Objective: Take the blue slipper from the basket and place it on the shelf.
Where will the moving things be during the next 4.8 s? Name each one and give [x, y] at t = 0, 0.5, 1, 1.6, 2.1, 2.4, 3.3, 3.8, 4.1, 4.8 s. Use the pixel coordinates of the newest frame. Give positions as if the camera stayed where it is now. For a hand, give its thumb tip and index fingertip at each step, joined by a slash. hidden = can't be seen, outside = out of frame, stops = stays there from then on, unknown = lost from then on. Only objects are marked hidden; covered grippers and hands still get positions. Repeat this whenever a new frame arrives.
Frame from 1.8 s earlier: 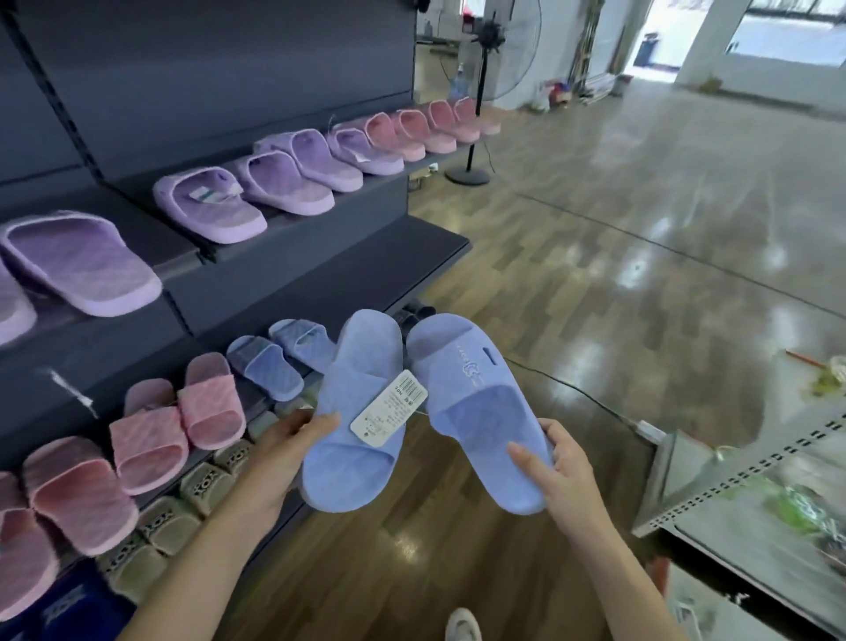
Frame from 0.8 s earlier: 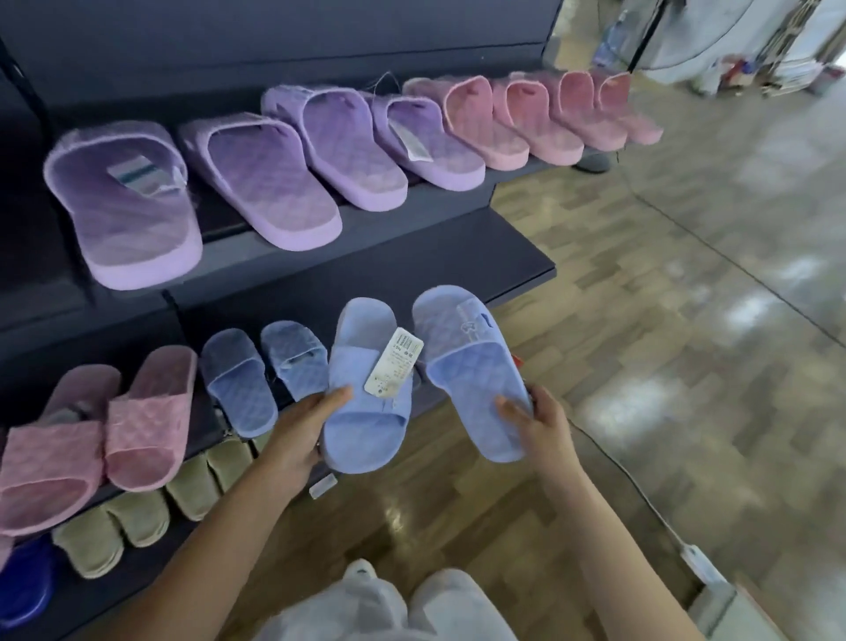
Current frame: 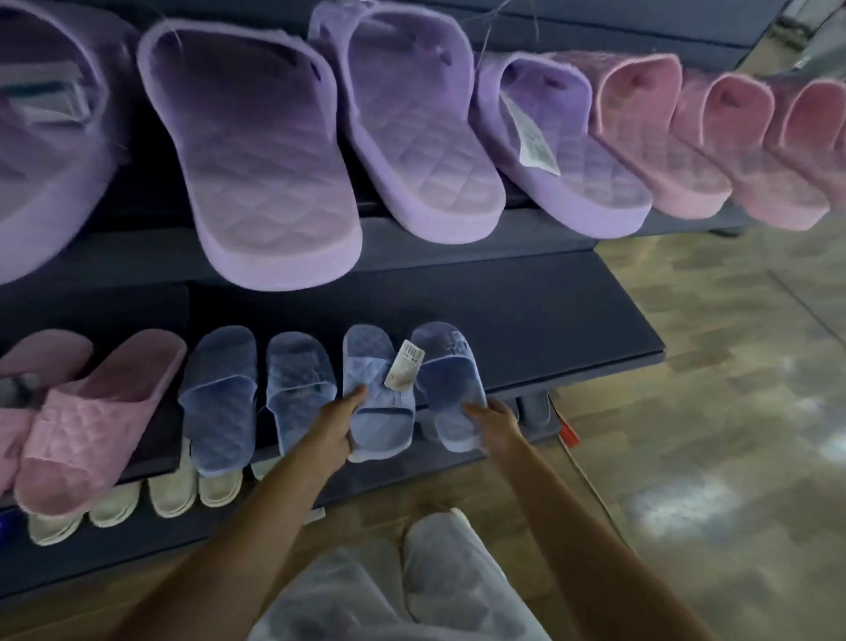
blue slipper with white tag: [377, 393] [366, 375] [365, 378] [365, 378] [365, 378] [365, 378] hidden hidden hidden hidden
blue slipper: [451, 386] [434, 365] [434, 370] [434, 370] [434, 370] [434, 370] hidden hidden hidden hidden
left hand: [371, 385]/[380, 400] [369, 396]/[351, 400] [241, 480]/[249, 415] outside/[123, 532] outside unknown
right hand: [453, 409]/[462, 405] [450, 393]/[454, 378] [457, 437]/[471, 376] [481, 576]/[487, 481] outside outside unknown

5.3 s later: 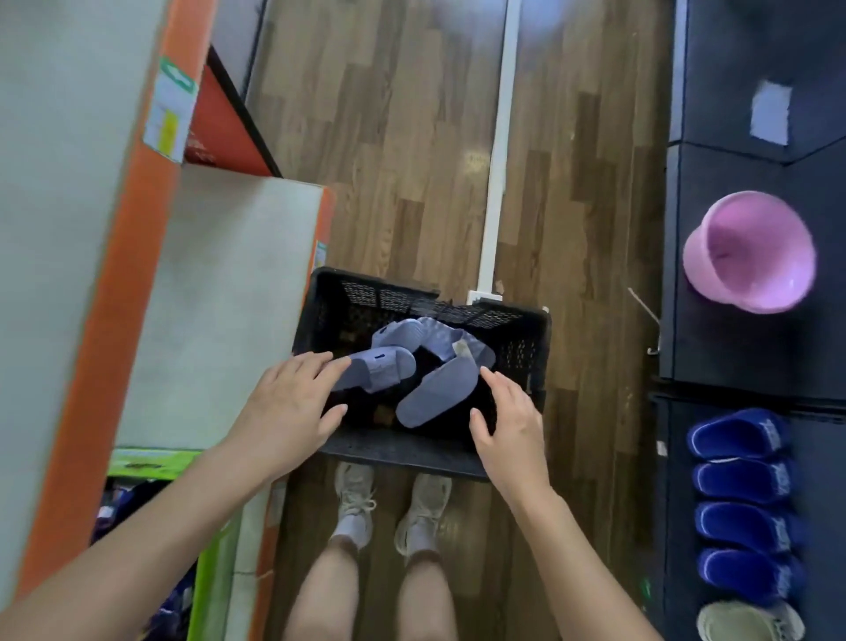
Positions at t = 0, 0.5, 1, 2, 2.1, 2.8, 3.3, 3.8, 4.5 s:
blue slipper: [370, 370] [370, 370] [371, 370] [348, 375] [348, 377] [350, 373] [384, 377] [422, 450] hidden
blue slipper: [398, 337] [398, 337] [398, 337] [390, 343] [390, 344] [410, 367] [457, 397] [553, 471] outside
left hand: [330, 429]/[336, 375] [375, 384]/[369, 360] [383, 374]/[367, 353] [348, 377]/[333, 372] [343, 375]/[334, 372] [348, 372]/[337, 369] [384, 375]/[365, 365] [419, 434]/[392, 384] unknown
right hand: [472, 406]/[482, 364] [445, 401]/[455, 383] [429, 391]/[436, 377] [400, 347]/[406, 344] [395, 344]/[401, 344] [423, 371]/[425, 367] [479, 385]/[477, 382] [608, 439]/[606, 432] unknown

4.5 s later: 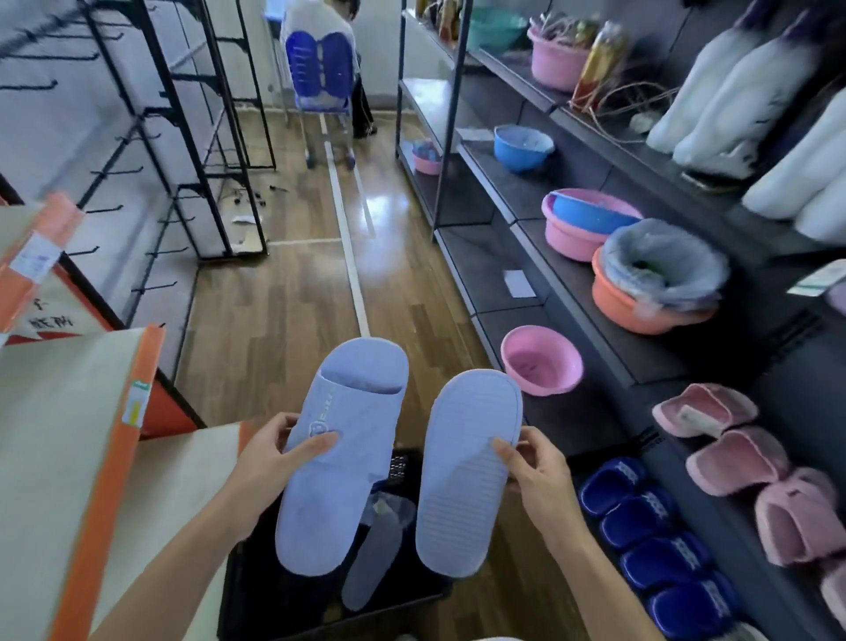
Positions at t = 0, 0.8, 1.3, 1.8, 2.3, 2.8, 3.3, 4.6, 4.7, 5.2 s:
blue slipper: [341, 455] [444, 449] outside outside hidden hidden hidden hidden hidden hidden
blue slipper: [468, 472] [551, 585] outside hidden hidden hidden hidden hidden hidden hidden
left hand: [340, 442]/[330, 426] [442, 433]/[449, 417] outside unknown
right hand: [492, 438]/[494, 434] [612, 590]/[609, 587] outside unknown

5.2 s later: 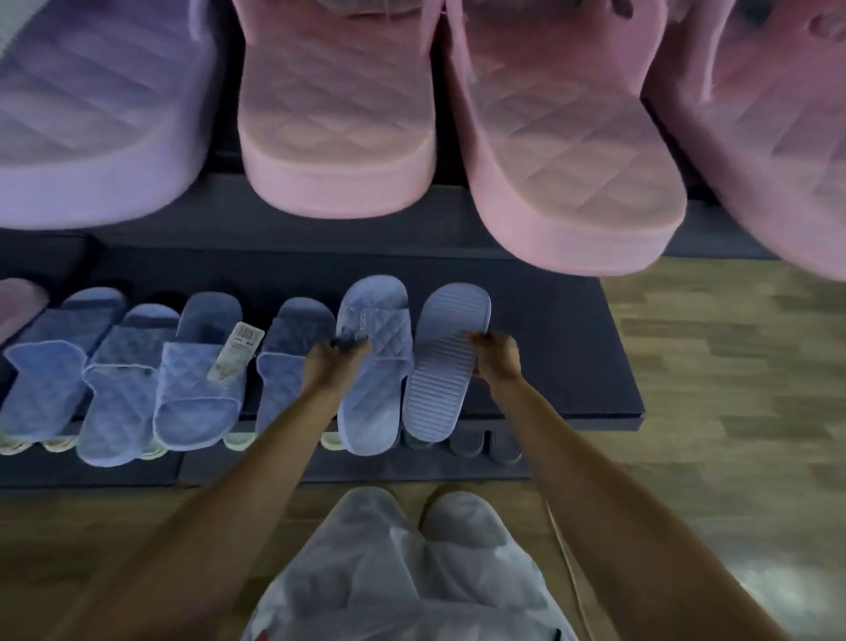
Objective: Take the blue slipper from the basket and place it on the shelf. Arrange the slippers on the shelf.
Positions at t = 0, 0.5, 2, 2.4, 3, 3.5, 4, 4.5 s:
blue slipper: [373, 365] [369, 374] [360, 405] [360, 405] hidden hidden hidden hidden
blue slipper: [446, 362] [443, 352] [445, 380] [445, 380] hidden hidden hidden hidden
left hand: [360, 343]/[357, 359] [359, 364]/[347, 341] unknown
right hand: [468, 333]/[464, 345] [442, 364]/[474, 330] outside unknown

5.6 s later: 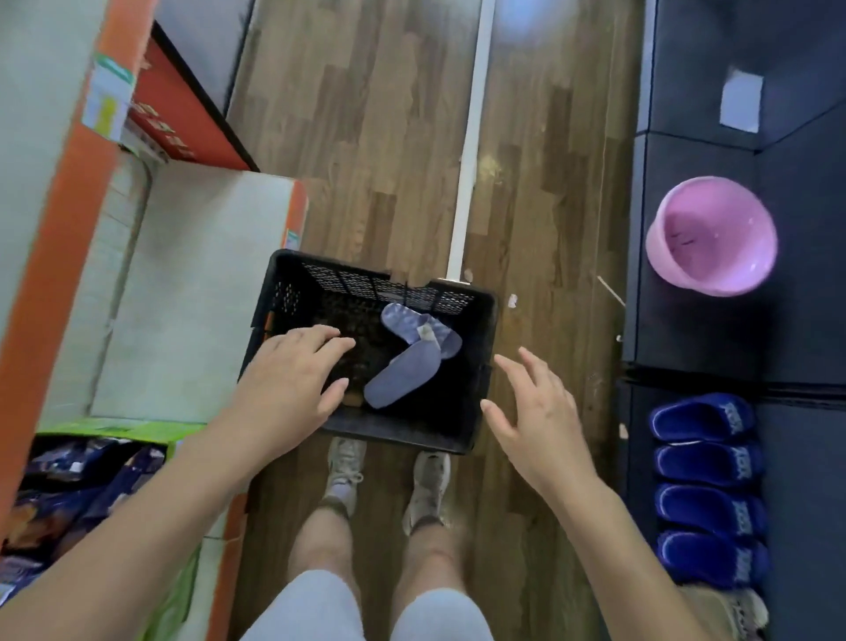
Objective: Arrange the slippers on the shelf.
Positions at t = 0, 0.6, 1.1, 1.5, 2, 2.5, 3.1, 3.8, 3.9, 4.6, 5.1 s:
blue slipper: [402, 374] [402, 374] [408, 373] [386, 366] [380, 361] [364, 364] [356, 346] [251, 343] [259, 370] hidden hidden
blue slipper with white tag: [422, 329] [422, 329] [422, 329] [422, 329] [417, 330] [413, 346] [425, 336] [474, 378] [509, 419] hidden hidden
left hand: [341, 386]/[340, 354] [385, 355]/[385, 337] [411, 372]/[401, 353] [388, 369]/[384, 353] [381, 359]/[383, 350] [366, 360]/[365, 354] [355, 333]/[361, 325] [245, 303]/[327, 276] [252, 338]/[348, 283] unknown
right hand: [483, 395]/[496, 347] [429, 368]/[441, 348] [427, 364]/[436, 350] [430, 354]/[438, 339] [422, 343]/[442, 317] [413, 352]/[427, 340] [422, 349]/[435, 331] [457, 396]/[528, 340] [483, 434]/[568, 373] outside unknown

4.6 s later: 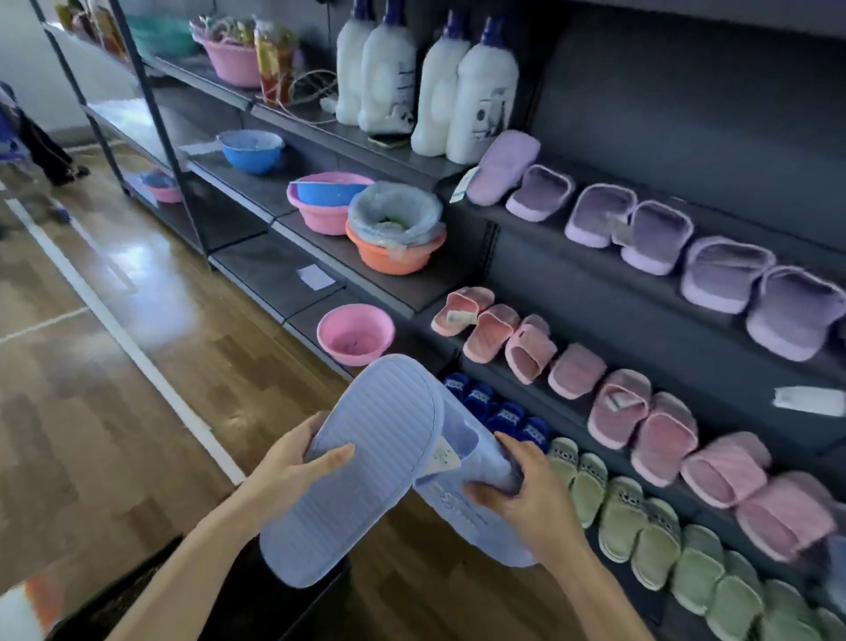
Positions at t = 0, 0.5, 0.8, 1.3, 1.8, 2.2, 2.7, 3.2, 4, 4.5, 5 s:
blue slipper: [353, 469] [635, 537] [782, 580] outside outside outside outside outside outside outside outside
blue slipper with white tag: [476, 473] outside outside outside outside hidden hidden hidden outside outside outside
left hand: [364, 447]/[358, 418] [686, 522]/[651, 485] outside/[820, 529] outside outside unknown
right hand: [458, 486]/[480, 440] outside/[808, 582] outside outside outside unknown

